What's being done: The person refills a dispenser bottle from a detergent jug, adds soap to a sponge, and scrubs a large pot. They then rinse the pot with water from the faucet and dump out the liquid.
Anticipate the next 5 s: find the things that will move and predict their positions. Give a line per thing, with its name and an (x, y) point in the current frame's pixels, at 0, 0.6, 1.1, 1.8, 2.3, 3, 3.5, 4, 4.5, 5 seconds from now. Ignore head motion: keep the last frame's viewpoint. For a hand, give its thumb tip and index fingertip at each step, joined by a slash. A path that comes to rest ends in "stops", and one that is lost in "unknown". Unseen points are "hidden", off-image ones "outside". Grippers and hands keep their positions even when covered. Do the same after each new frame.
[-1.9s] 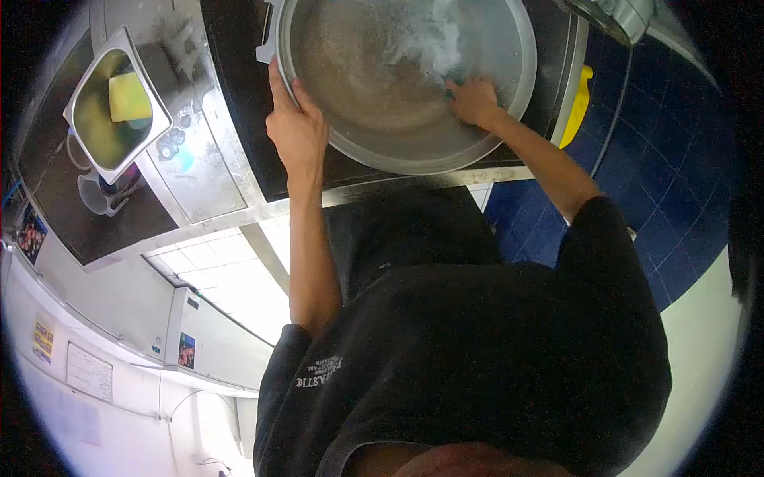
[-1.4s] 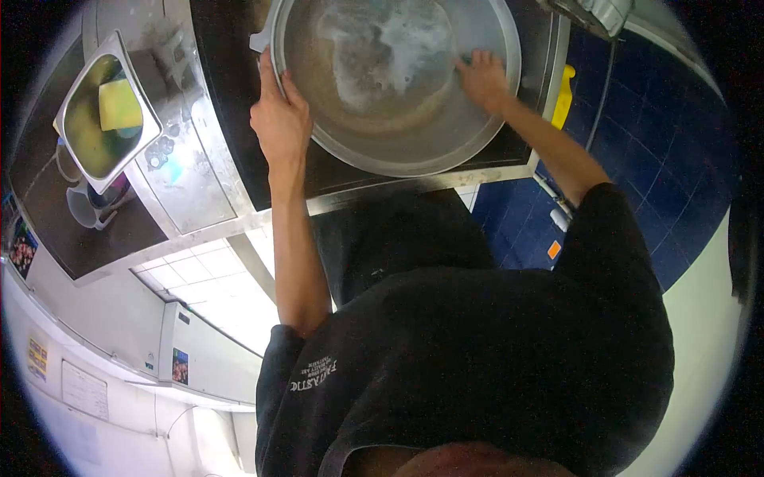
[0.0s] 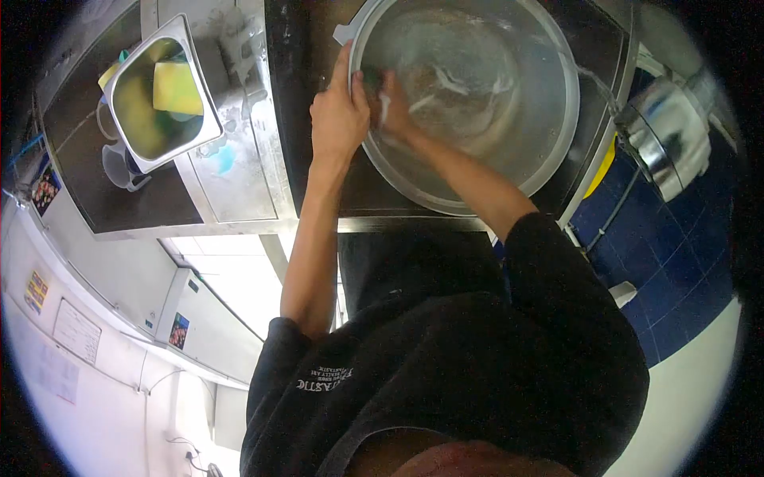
large metal pot: (463, 95) (466, 96) (468, 95) (466, 79) (452, 75) stops
green scrub brush: (371, 83) (408, 146) (508, 26) outside outside stops
square steel container with sponges: (161, 95) (161, 95) (161, 95) (161, 95) (161, 95) (155, 105) (115, 151) (112, 178) (121, 162) (155, 64)
left hand: (360, 78)/(350, 44) (366, 75)/(351, 42) (369, 76)/(356, 41) (362, 108)/(328, 64) (316, 142)/(273, 105) (157, 164)/(176, 154) (107, 205)/(118, 192) (105, 228)/(117, 214) (116, 217)/(128, 200) (137, 106)/(153, 100)
right hand: (367, 91)/(380, 68) (407, 147)/(414, 136) (525, 61)/(517, 44) outside (189, 50)/(193, 25) (356, 35)/(359, 18) (195, 17)/outside (249, 152)/(220, 136) (214, 90)/(201, 58) outside

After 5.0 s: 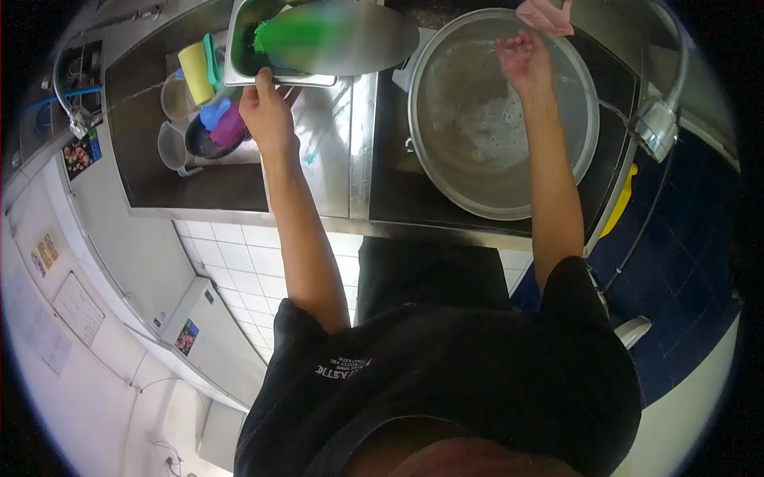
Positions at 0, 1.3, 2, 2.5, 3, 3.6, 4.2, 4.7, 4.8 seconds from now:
square steel container with sponges: (282, 41) outside stops
left hand: (262, 67)/(274, 70) (253, 67)/(234, 57) unknown
right hand: (527, 30)/(519, 29) (527, 74)/(515, 73) unknown

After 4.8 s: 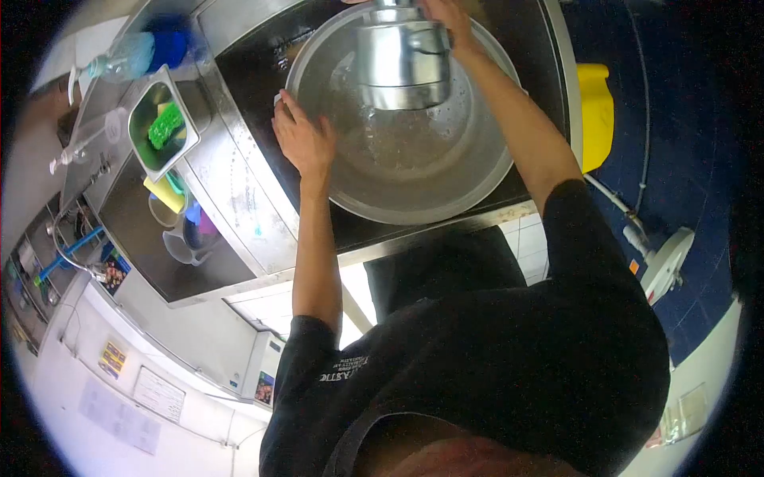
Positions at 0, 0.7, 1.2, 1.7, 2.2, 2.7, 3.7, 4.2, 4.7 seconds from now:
large metal pot: (403, 113) (404, 106) (411, 100) (423, 102) (421, 103) (425, 103) (423, 101) (405, 102) (405, 103)
left hand: (321, 117)/(283, 92) (317, 125)/(283, 100) (312, 124)/(293, 102) (332, 125)/(302, 99) (338, 131)/(304, 104) (339, 135)/(332, 103) (379, 159)/(380, 143) (375, 142)/(370, 130) (364, 9)/(373, 28)
right hand: (416, 3)/outside (362, 30)/(337, 40) (357, 133)/(361, 132) (366, 106)/(362, 107) (432, 140)/(441, 144) (386, 129)/(374, 114) (512, 68)/(522, 55) (500, 62)/(511, 49) (375, 48)/(367, 51)

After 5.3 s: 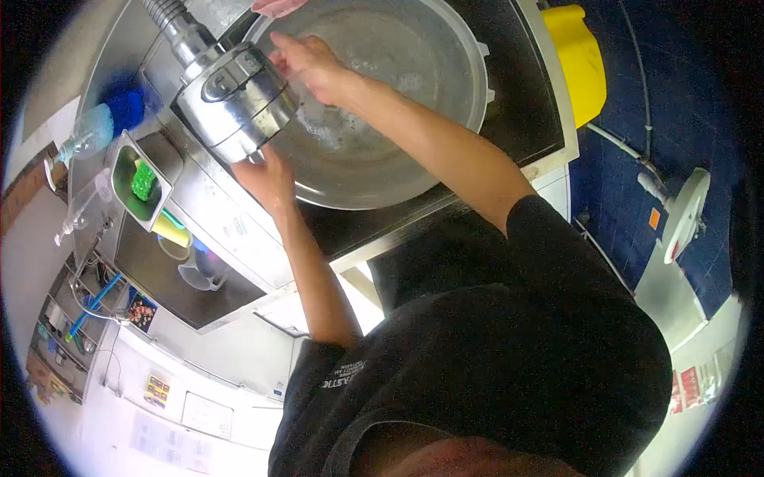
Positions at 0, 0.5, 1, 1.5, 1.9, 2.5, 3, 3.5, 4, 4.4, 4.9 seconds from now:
large metal pot: (368, 95) (373, 89) (378, 85) (378, 84) (380, 80) (392, 110) (442, 127) (457, 158) (379, 171) (332, 211) (321, 241)
left hand: (266, 136)/(237, 130) (291, 161)/(280, 160) (260, 137)/(273, 118) (238, 111)/(248, 99) (231, 72)/(233, 66) (246, 66)/(255, 73) (273, 77)/(284, 95) (239, 191)/(259, 188) (194, 339)/(186, 303) (192, 468)/(170, 417) outside/(166, 443)
right hand: (275, 38)/(262, 61) (459, 46)/(472, 24) (503, 44)/(494, 49) (513, 72)/(500, 76) (517, 94)/(520, 114) (541, 132)/(552, 140) (682, 213)/(684, 210) (700, 217)/(693, 161) (589, 68)/(570, 57) (458, 37)/(455, 49) (406, 86)/(393, 96)

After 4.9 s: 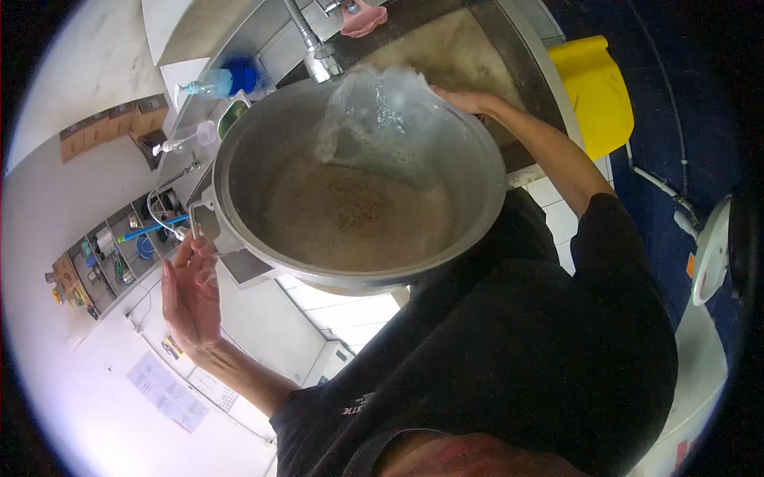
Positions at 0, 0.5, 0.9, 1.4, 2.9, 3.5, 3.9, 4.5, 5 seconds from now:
large metal pot: (358, 176) (359, 180) (356, 171) (354, 168) (374, 166) (408, 199) (414, 210) (422, 181) (468, 132)
left hand: (162, 263)/(196, 229) (156, 273)/(193, 228) (115, 225)/(174, 186) (56, 170)/(167, 113) (139, 234)/(183, 210) (210, 247)/(234, 242) (245, 225)/(263, 217) (284, 162)/(295, 159) (323, 86)/(336, 86)
right hand: (430, 89)/(430, 102) (424, 89)/(426, 96) (418, 104)/(421, 108) (416, 131)/(415, 137) (458, 86)/(462, 96) (524, 100)/(540, 118) (551, 133)/(568, 160) (594, 164)/(608, 170) (641, 164)/(653, 176)

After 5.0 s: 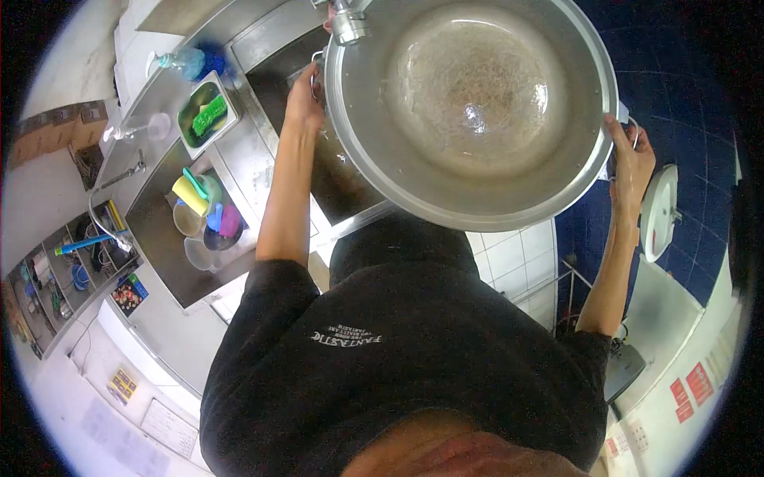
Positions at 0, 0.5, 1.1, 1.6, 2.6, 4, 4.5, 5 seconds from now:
large metal pot: (470, 103) (498, 69) (465, 62) (448, 63) (431, 93) (360, 115) (393, 128) (426, 103)
left hand: (314, 65)/(326, 67) (338, 10)/(346, 9) outside outside (253, 78)/(262, 83) (173, 185)/(197, 184) (217, 139)/(226, 148) (247, 108)/(258, 123)
right hand: (608, 117)/(616, 128) (616, 114)/(631, 138) (614, 138)/(593, 149) (586, 138)/(563, 135) (550, 78)/(543, 87) (475, 65)/(479, 80) (519, 74)/(516, 83) (559, 85)/(563, 94)

